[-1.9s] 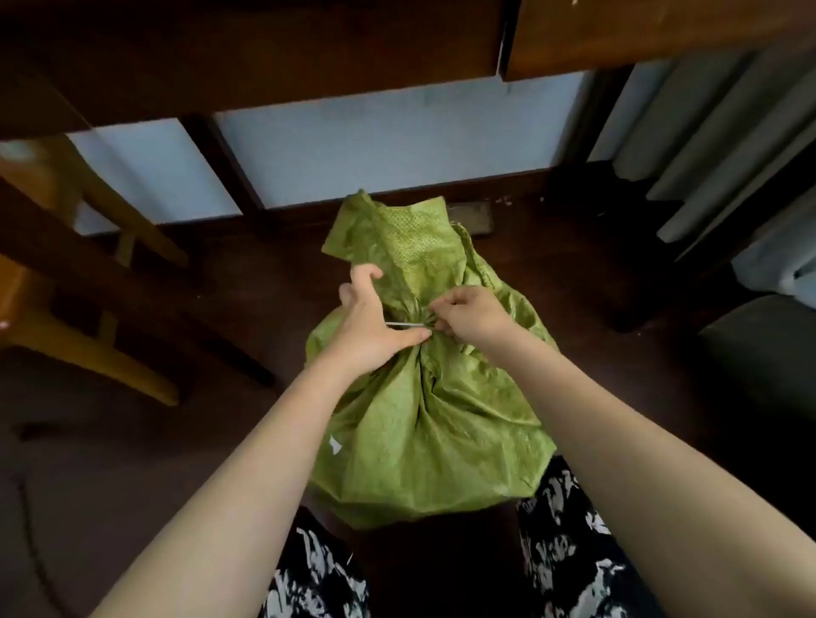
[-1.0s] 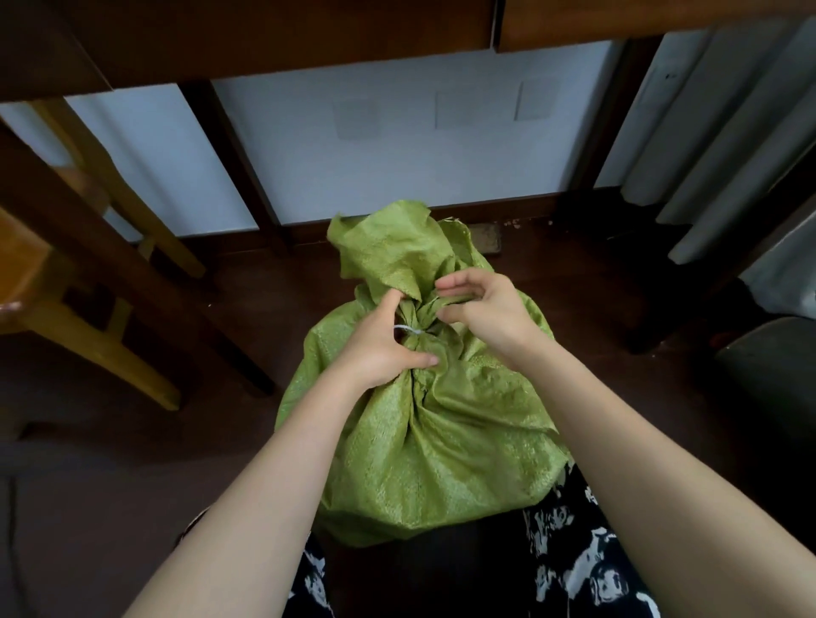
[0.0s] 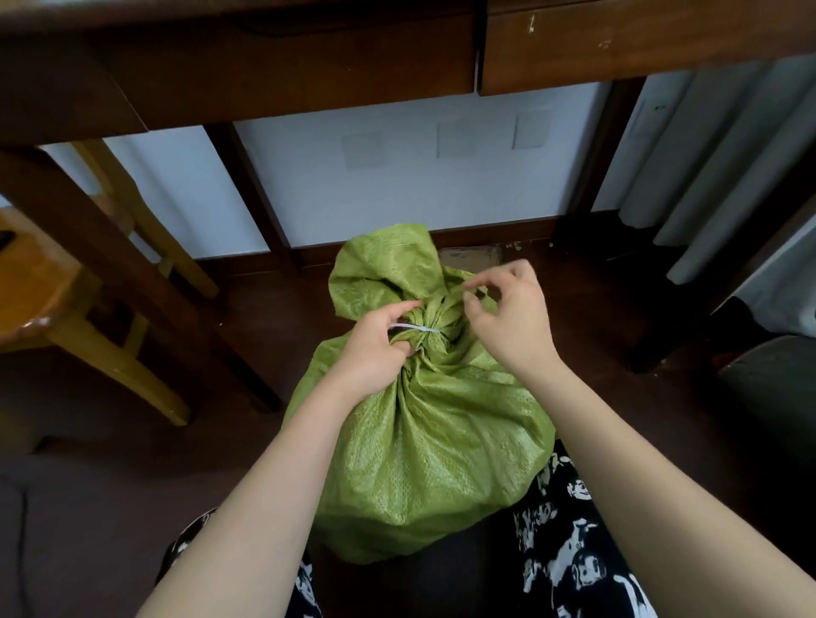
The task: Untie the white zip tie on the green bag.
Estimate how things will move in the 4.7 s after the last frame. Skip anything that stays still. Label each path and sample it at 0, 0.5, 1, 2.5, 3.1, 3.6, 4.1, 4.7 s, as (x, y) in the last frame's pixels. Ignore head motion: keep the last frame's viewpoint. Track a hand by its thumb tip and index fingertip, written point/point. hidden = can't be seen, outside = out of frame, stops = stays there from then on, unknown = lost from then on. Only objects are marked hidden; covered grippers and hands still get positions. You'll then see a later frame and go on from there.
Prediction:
green woven bag: (421, 405) (420, 397) (416, 392) (420, 389) (416, 391) (421, 387) stops
white zip tie: (420, 329) (411, 330) (404, 327) (410, 324) (409, 323) (411, 323) (417, 312) (417, 316)
left hand: (407, 345)/(423, 296) (413, 323)/(407, 335) (402, 322)/(394, 336) (414, 322)/(420, 320) (412, 321)/(414, 323) (404, 323)/(413, 324) (408, 309)/(419, 306) (408, 313)/(419, 311)
right hand: (466, 292)/(463, 285) (410, 335)/(414, 322) (414, 334)/(414, 328) (424, 325)/(422, 323) (425, 324)/(425, 319) (424, 330)/(424, 324) (429, 310)/(427, 311) (424, 318)/(425, 311)

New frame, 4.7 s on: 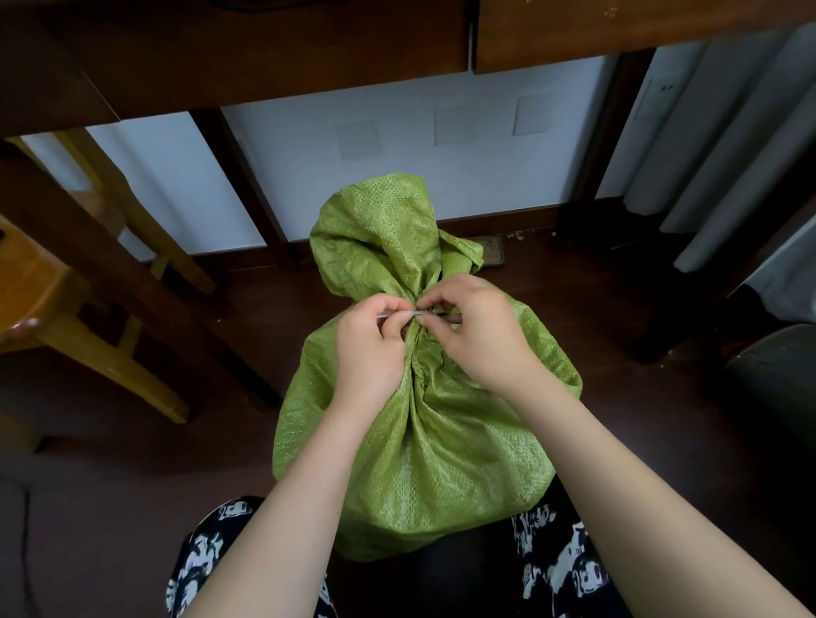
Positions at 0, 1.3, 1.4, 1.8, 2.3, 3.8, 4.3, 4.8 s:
white zip tie: (413, 312) (407, 311) (410, 310) (414, 313) (422, 295) (468, 293) (452, 301) (461, 282)
left hand: (403, 309)/(415, 308) (403, 309)/(413, 300) (410, 315)/(420, 303) (398, 311)/(411, 314) (405, 302)/(410, 301) (392, 300)/(396, 300) (383, 302)/(388, 300) (419, 293)/(366, 263)
right hand: (421, 315)/(421, 306) (421, 308)/(423, 306) (429, 307)/(428, 305) (444, 311)/(425, 307) (440, 294)/(436, 294) (471, 291)/(471, 284) (450, 297)/(453, 289) (506, 254)/(505, 240)

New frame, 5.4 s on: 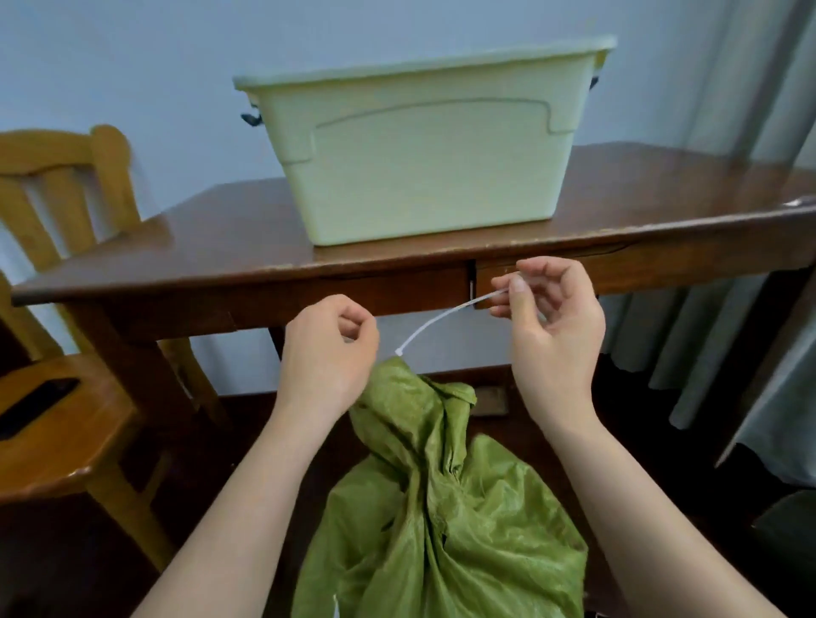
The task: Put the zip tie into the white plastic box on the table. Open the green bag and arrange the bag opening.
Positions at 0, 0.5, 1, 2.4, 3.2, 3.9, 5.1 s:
green woven bag: (436, 510) (436, 510) (436, 510) (436, 510) (415, 433) (408, 434) outside
white zip tie: (449, 312) outside hidden hidden hidden hidden hidden
left hand: (370, 320)/(375, 329) outside outside (351, 412)/(366, 401) (328, 360)/(376, 386) (366, 480)/(371, 462) (380, 390)/(390, 419)
right hand: (520, 280)/(522, 269) outside outside (442, 420)/(435, 421) (456, 421)/(459, 424) (543, 336)/(634, 390) (727, 491)/(744, 466)

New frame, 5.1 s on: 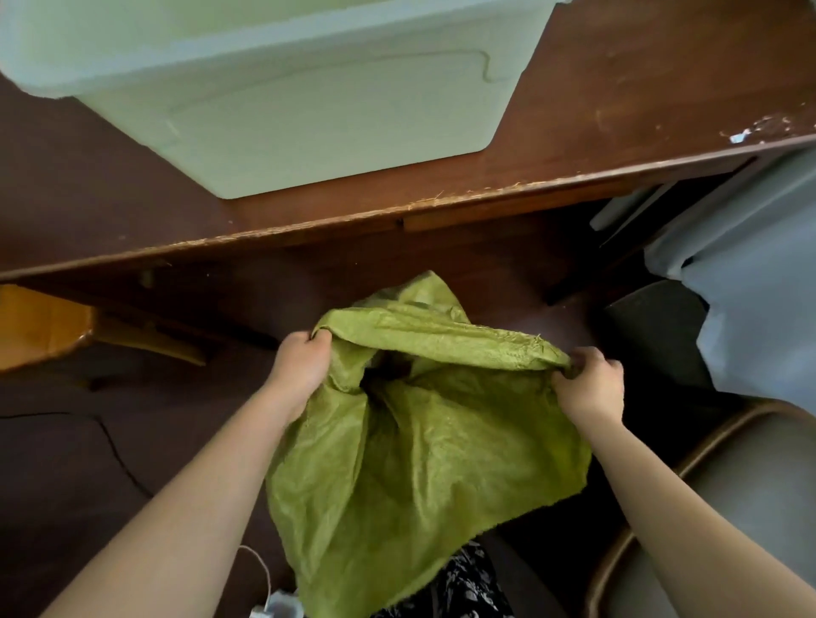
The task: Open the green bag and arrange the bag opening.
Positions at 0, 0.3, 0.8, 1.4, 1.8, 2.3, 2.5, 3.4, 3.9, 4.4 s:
green woven bag: (421, 440) (420, 442) (392, 445) (400, 384) (397, 448) (385, 471) (386, 475) (407, 447) (384, 425) (392, 393)
left hand: (323, 327)/(335, 350) (323, 325)/(336, 321) (305, 335)/(316, 341) (343, 343)/(330, 349) (298, 320)/(317, 327) (303, 349)/(318, 361) (349, 388)/(329, 381) (261, 358)/(270, 372) (352, 415)/(300, 465) (278, 435)/(284, 412)
right hand: (555, 374)/(576, 351) (462, 365)/(486, 292) (467, 325)/(452, 328) (510, 299)/(492, 311) (462, 313)/(507, 291) (487, 366)/(472, 369) (498, 351)/(480, 349) (511, 388)/(493, 391) (506, 385)/(487, 377) (531, 401)/(506, 397)

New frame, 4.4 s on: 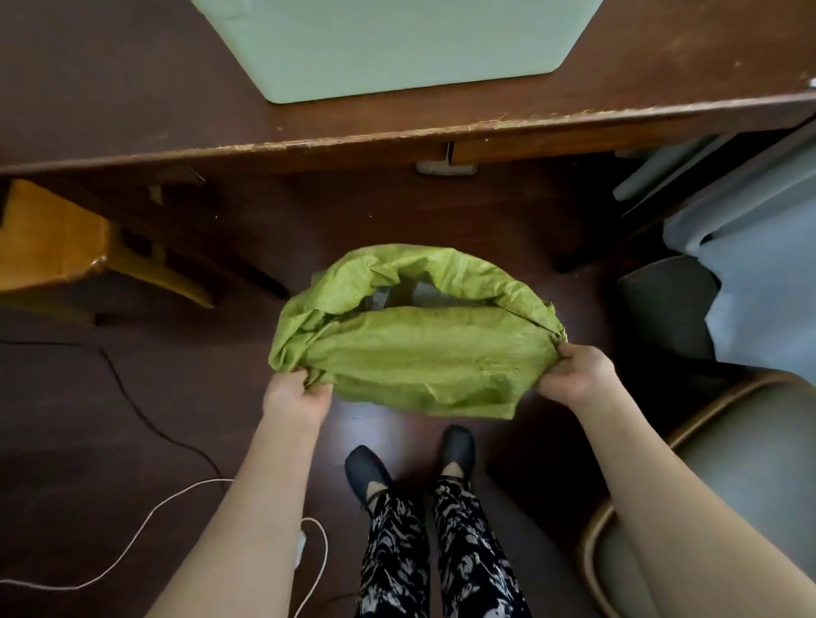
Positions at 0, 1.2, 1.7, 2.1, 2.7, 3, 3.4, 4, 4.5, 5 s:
green woven bag: (418, 334) (417, 335) (432, 331) (430, 325) (430, 334) (422, 335) (420, 356) (426, 352) (424, 363) (418, 356)
left hand: (304, 366)/(312, 344) (357, 381)/(321, 393) (329, 378)/(340, 355) (306, 358)/(328, 353) (327, 327)/(323, 341) (315, 325)/(326, 341) (308, 356)/(306, 373) (388, 262)/(390, 266) (368, 276)/(390, 265) (370, 269)/(379, 276)
right hand: (557, 349)/(530, 346) (504, 361)/(501, 360) (539, 341)/(504, 325) (552, 318)/(530, 327) (468, 303)/(475, 250) (434, 296)/(433, 285) (432, 224)/(436, 253) (445, 259)/(477, 229) (503, 285)/(492, 307) (479, 340)/(521, 311)

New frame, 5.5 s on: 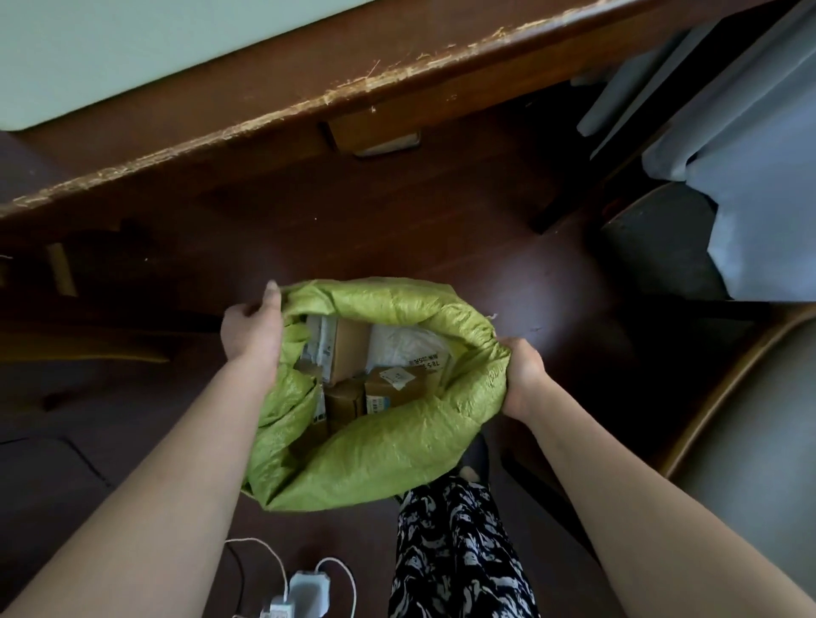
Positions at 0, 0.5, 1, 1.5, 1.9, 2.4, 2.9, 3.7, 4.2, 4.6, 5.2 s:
green woven bag: (376, 392) (382, 350) (391, 339) (395, 339) (397, 337) (384, 346) (387, 358) (394, 385) (390, 400) (391, 398) (389, 373)
left hand: (267, 284)/(260, 307) (357, 409)/(321, 443) (327, 431)/(340, 404) (348, 432)/(375, 403) (324, 360)/(283, 380) (266, 398)/(272, 387) (283, 417)/(302, 413) (296, 305)/(303, 315) (307, 329)/(313, 337) (318, 308)/(304, 340) (325, 335)/(298, 357)
right hand: (483, 342)/(467, 346) (511, 328)/(496, 332) (521, 335)/(495, 333) (466, 326)/(519, 322) (487, 373)/(502, 344) (506, 371)/(490, 360) (501, 336)/(508, 332) (408, 265)/(409, 277) (400, 309)/(394, 285) (404, 277)/(402, 287) (440, 332)/(453, 287)

